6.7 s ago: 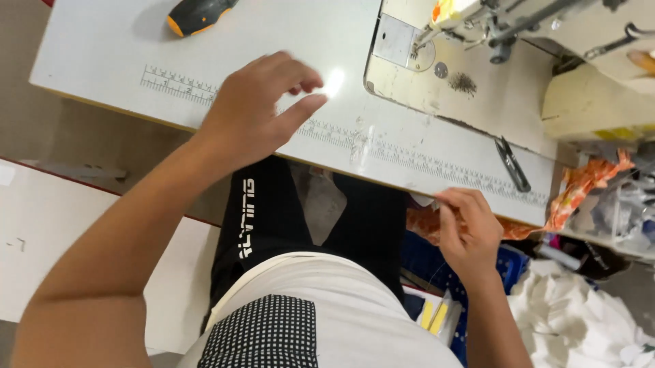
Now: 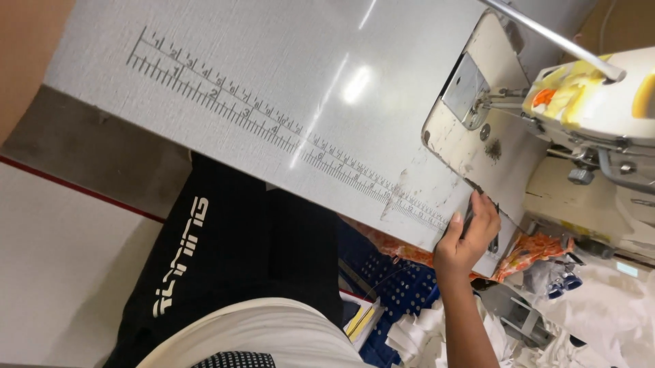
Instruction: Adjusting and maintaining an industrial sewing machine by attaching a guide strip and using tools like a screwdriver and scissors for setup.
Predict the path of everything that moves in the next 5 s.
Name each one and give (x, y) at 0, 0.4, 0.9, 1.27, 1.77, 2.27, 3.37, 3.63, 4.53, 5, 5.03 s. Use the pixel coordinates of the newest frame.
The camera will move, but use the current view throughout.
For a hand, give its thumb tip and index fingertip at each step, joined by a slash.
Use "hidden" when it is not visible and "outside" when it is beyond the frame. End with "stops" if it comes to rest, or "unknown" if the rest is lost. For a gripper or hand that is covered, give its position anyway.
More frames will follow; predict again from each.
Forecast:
orange and black screwdriver: (532, 28) outside outside outside outside outside outside (349, 81) (493, 262) (509, 259) (510, 259)
left hand: (84, 154)/(93, 126) (167, 144)/(166, 120) unknown
right hand: (463, 215)/(476, 193) (462, 216)/(475, 194) (461, 215)/(476, 194) (462, 212)/(475, 191) (463, 213)/(485, 192) (495, 142)/(505, 117) (505, 150)/(505, 126) (471, 220)/(472, 203) (471, 281)/(484, 254) (490, 287)/(496, 245) (490, 287)/(496, 245)

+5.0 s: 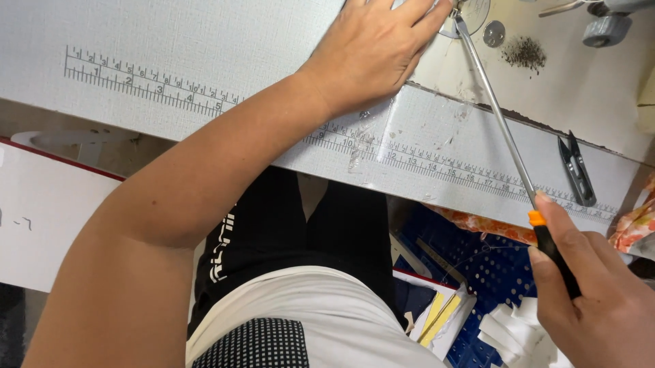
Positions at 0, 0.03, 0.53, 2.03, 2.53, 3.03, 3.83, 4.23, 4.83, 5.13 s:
orange and black screwdriver: (533, 208) (536, 207) (504, 205) (551, 157) stops
blue-handled scissors: hidden hidden hidden hidden hidden hidden (466, 157) (491, 115) (503, 108) (494, 102)
left hand: (424, 32)/outside (424, 33)/outside (425, 32)/outside (431, 42)/(457, 1) (417, 51)/(417, 38) (463, 131)/(464, 136) (451, 128)/(428, 154) (437, 37)/(457, 5) stops
right hand: (537, 254)/(541, 194) (536, 253)/(540, 194) (502, 243)/(511, 201) outside unknown

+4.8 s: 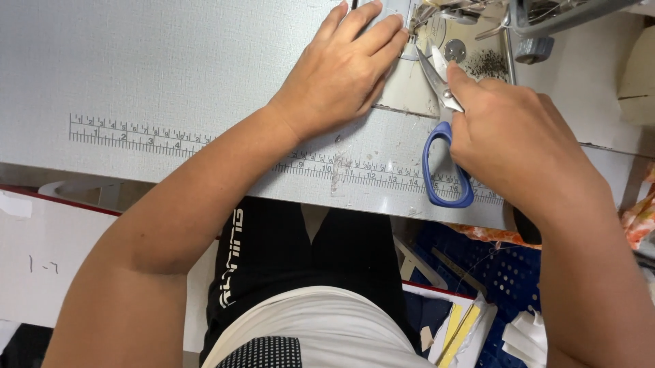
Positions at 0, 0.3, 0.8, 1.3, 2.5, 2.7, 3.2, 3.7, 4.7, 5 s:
orange and black screwdriver: (511, 70) (511, 70) (511, 70) (511, 70) (511, 70) (511, 70) (511, 70) (511, 70) (511, 70) (589, 122)
blue-handled scissors: (453, 121) (443, 116) (415, 126) (431, 118) (465, 114) (467, 114) (454, 117) (438, 125) (571, 153) (609, 161)
left hand: (392, 63)/(406, 30) (393, 62)/(405, 31) (392, 63)/(406, 29) (391, 64)/(404, 31) (389, 69)/(404, 35) (389, 69)/(405, 36) (388, 70)/(403, 37) (398, 73)/(423, 38) (398, 75)/(414, 37) (395, 80)/(415, 35)
right hand: (475, 116)/(453, 68) (468, 117)/(447, 66) (426, 132)/(439, 73) (451, 138)/(450, 68) (483, 111)/(457, 67) (487, 108)/(458, 62) (471, 114)/(448, 65) (460, 136)/(454, 70) unknown

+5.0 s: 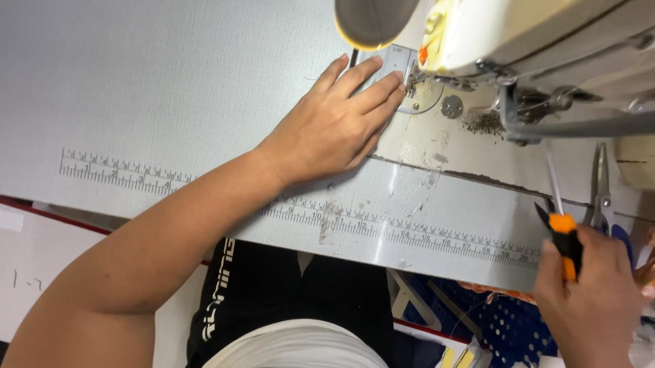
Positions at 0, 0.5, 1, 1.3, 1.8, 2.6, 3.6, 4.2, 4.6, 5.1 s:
orange and black screwdriver: (560, 217) (515, 271) (517, 270) (515, 266) (524, 270) (534, 269) (533, 249) (526, 226) (524, 172) (524, 172)
left hand: (384, 128)/(404, 88) (378, 128)/(400, 89) (377, 127)/(400, 90) (375, 124)/(400, 91) (372, 124)/(397, 92) (365, 125)/(390, 92) (365, 127)/(388, 98) (380, 132)/(399, 104) (376, 127)/(397, 93) (378, 124)/(395, 84)
right hand: (549, 243)/(577, 230) (518, 307)/(515, 252) (514, 309)/(505, 251) (516, 302)/(503, 242) (526, 308)/(517, 235) (539, 300)/(522, 225) (548, 282)/(526, 220) (522, 268)/(539, 212) (442, 138)/(438, 101) (437, 120)/(408, 90)

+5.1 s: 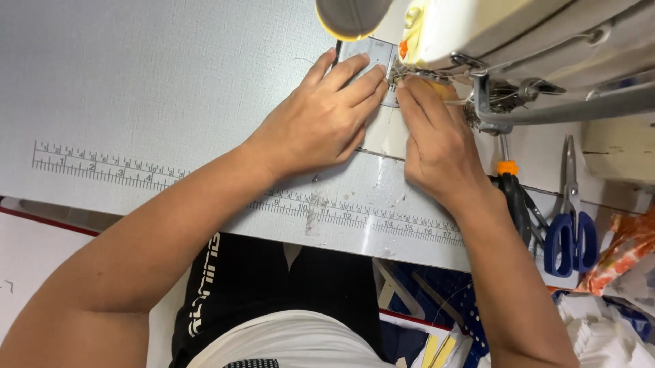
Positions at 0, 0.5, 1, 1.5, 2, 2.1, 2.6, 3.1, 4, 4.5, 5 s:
orange and black screwdriver: (507, 163) (507, 163) (507, 163) (507, 163) (515, 190) (525, 246) (493, 267) (498, 252) (503, 189) (491, 170) (491, 170)
black thread snips: (536, 220) (536, 220) (536, 220) (536, 220) (536, 220) (536, 220) (536, 220) (536, 220) (536, 220) (536, 220) (554, 211)
left hand: (368, 119)/(385, 80) (366, 128)/(393, 96) (361, 124)/(384, 97) (375, 139)/(398, 106) (367, 135)/(384, 100) (367, 133)/(383, 99) (365, 137)/(379, 98) (363, 123)/(374, 96) (366, 134)/(397, 96) (359, 127)/(393, 94) (361, 127)/(389, 93)
right hand: (425, 115)/(397, 86) (426, 144)/(400, 98) (443, 161)/(422, 117) (558, 218)/(584, 186) (504, 222)/(519, 190) (510, 268)/(528, 231) (501, 296)/(486, 250) (503, 284)/(482, 236) (492, 224)/(505, 175) (528, 226)/(536, 209) (556, 216)/(557, 211)

